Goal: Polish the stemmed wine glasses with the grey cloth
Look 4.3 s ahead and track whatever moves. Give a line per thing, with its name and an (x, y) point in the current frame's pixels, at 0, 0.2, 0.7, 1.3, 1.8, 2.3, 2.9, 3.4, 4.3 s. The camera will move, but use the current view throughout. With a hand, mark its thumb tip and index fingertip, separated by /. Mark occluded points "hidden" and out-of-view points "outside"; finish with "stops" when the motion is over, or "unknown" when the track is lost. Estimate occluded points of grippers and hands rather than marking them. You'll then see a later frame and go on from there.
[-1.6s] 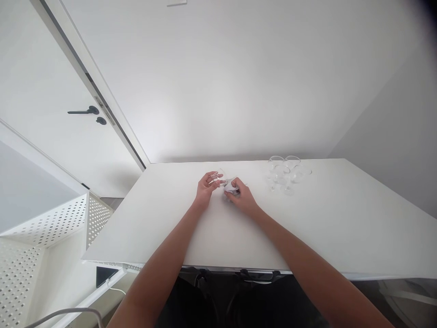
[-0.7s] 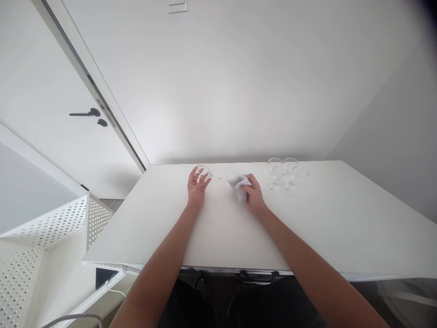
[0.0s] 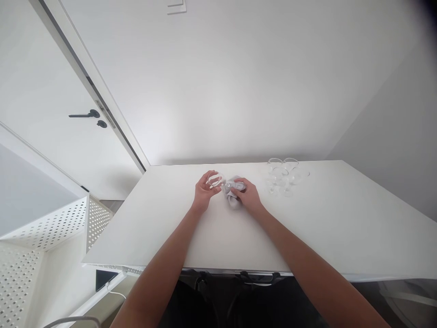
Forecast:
grey cloth: (234, 191) (235, 190) (234, 191) (234, 191) (231, 202) hidden hidden hidden (236, 194)
stemmed wine glass: (217, 181) (218, 182) (219, 182) (217, 181) (212, 178) (218, 182) (250, 175) (261, 174) (262, 174)
left hand: (221, 188)/(214, 172) (222, 188)/(215, 172) (223, 189)/(217, 173) (221, 186)/(214, 172) (216, 182)/(209, 169) (221, 184)/(215, 171) (220, 182)/(208, 167) (219, 182)/(212, 170) (229, 190)/(233, 193)
right hand: (233, 188)/(236, 183) (234, 187)/(237, 179) (233, 188)/(235, 179) (234, 186)/(235, 181) (231, 196)/(234, 200) (229, 209)/(215, 201) (241, 206)/(239, 193) (247, 208)/(250, 193) (241, 182)/(238, 173)

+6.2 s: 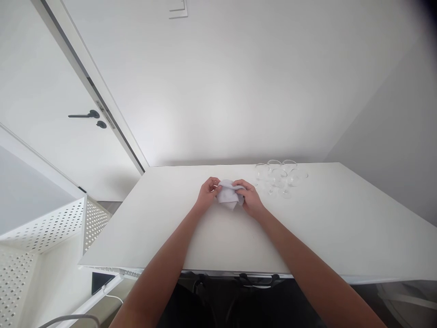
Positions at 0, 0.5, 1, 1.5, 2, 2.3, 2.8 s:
grey cloth: (229, 194) (241, 213) (265, 245) (263, 245) (259, 245) stops
stemmed wine glass: (261, 176) (261, 176) (261, 176) (261, 176) (264, 174) (248, 176) (179, 174)
stemmed wine glass: (272, 181) (272, 181) (272, 181) (272, 181) (277, 180) (261, 181) (192, 175)
left hand: (224, 187)/(223, 183) (223, 188)/(223, 179) (260, 202)/(266, 199) (271, 213)/(275, 197) (275, 208)/(276, 193) (258, 208)/(262, 195) (199, 197)/(199, 185)
right hand: (238, 191)/(234, 185) (238, 207)/(234, 205) (260, 245)/(261, 248) (256, 248)/(255, 249) (253, 244)/(251, 246) stops

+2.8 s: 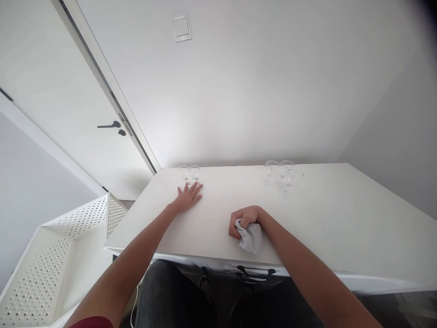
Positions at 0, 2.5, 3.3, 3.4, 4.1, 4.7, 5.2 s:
stemmed wine glass: (271, 170) (266, 171) (205, 189) (197, 188) (189, 186) (181, 184) (181, 184)
stemmed wine glass: (287, 180) (281, 178) (219, 191) (211, 190) (201, 187) (193, 185) (193, 185)
left hand: (201, 195)/(202, 185) (275, 205)/(280, 194) (223, 218)/(223, 203) (219, 217)/(216, 203) unknown

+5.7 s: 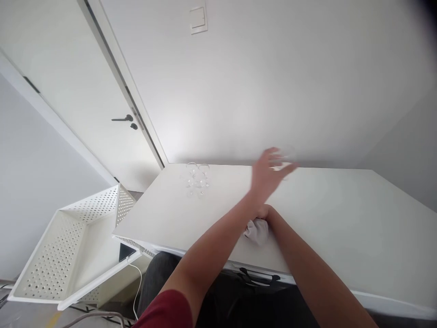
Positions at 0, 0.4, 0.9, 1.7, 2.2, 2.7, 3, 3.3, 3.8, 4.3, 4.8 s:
grey cloth: (257, 231) (254, 228) (252, 229) (244, 180) (248, 181) (247, 181) (253, 177) (248, 183) stops
stemmed wine glass: (283, 159) (184, 193) (186, 191) (186, 190) (189, 190) (222, 182) (239, 182) (242, 184) stops
left hand: (296, 164)/(282, 148) (196, 197)/(182, 188) (195, 193)/(182, 184) (195, 201)/(192, 202) (198, 194)/(184, 188) (231, 184)/(226, 176) (242, 188)/(239, 176) (242, 191)/(242, 180) (246, 188)/(240, 177) (229, 174)/(227, 182) (230, 174)/(227, 182)
right hand: (234, 218)/(232, 221) (248, 225)/(248, 227) (247, 225)/(244, 227) (249, 184)/(248, 178) (254, 180)/(251, 176) (252, 182)/(252, 175) (256, 178)/(254, 174) (250, 181)/(249, 173) (255, 177)/(253, 170) (251, 181)/(247, 173) (254, 177)/(249, 175)

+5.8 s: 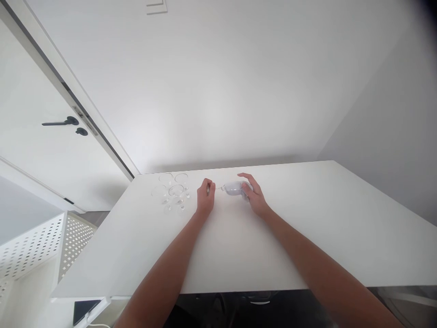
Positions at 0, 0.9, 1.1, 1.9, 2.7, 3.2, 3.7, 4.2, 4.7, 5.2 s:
grey cloth: (236, 189) (238, 189) (241, 191) (244, 187) (245, 181) stops
stemmed wine glass: (229, 189) (231, 188) (233, 189) (235, 186) (234, 178) (238, 184) stops
left hand: (213, 184)/(212, 190) (216, 184)/(214, 191) (217, 185)/(215, 192) (224, 189)/(220, 191) (225, 188)/(227, 192) (229, 191)/(231, 197) (229, 192)/(229, 193) (230, 194)/(231, 193) (231, 195)/(227, 192) (230, 195)/(226, 193)
right hand: (243, 182)/(239, 177) (245, 181)/(241, 177) (247, 179)/(242, 176) (249, 177)/(246, 174) (253, 174)/(251, 174) (252, 176)/(247, 178) stops

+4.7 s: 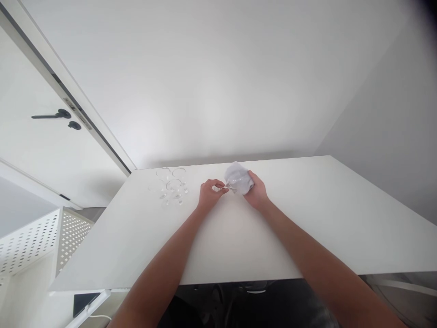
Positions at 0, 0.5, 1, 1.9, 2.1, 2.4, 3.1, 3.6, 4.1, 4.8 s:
grey cloth: (238, 178) (240, 177) (233, 180) (228, 186) (230, 190) (230, 190) (229, 189) (230, 192) (226, 190) (237, 181)
stemmed wine glass: (234, 181) (235, 181) (229, 179) (224, 175) (221, 177) (219, 179) stops
left hand: (228, 190)/(225, 187) (228, 189)/(223, 188) (228, 188)/(228, 189) (226, 185)/(224, 195) (225, 182)/(221, 186) (219, 178)/(221, 173) (218, 178)/(218, 173) (217, 178)/(220, 174) (216, 177)/(216, 171) (221, 181)/(217, 170)
right hand: (249, 170)/(244, 174) (250, 169)/(245, 173) (242, 173)/(236, 176) (227, 186)/(227, 187) (231, 183)/(230, 187) (229, 187)/(232, 185) (227, 187)/(232, 185) (229, 183)/(230, 185) (228, 190)/(231, 187) (242, 173)/(241, 175)

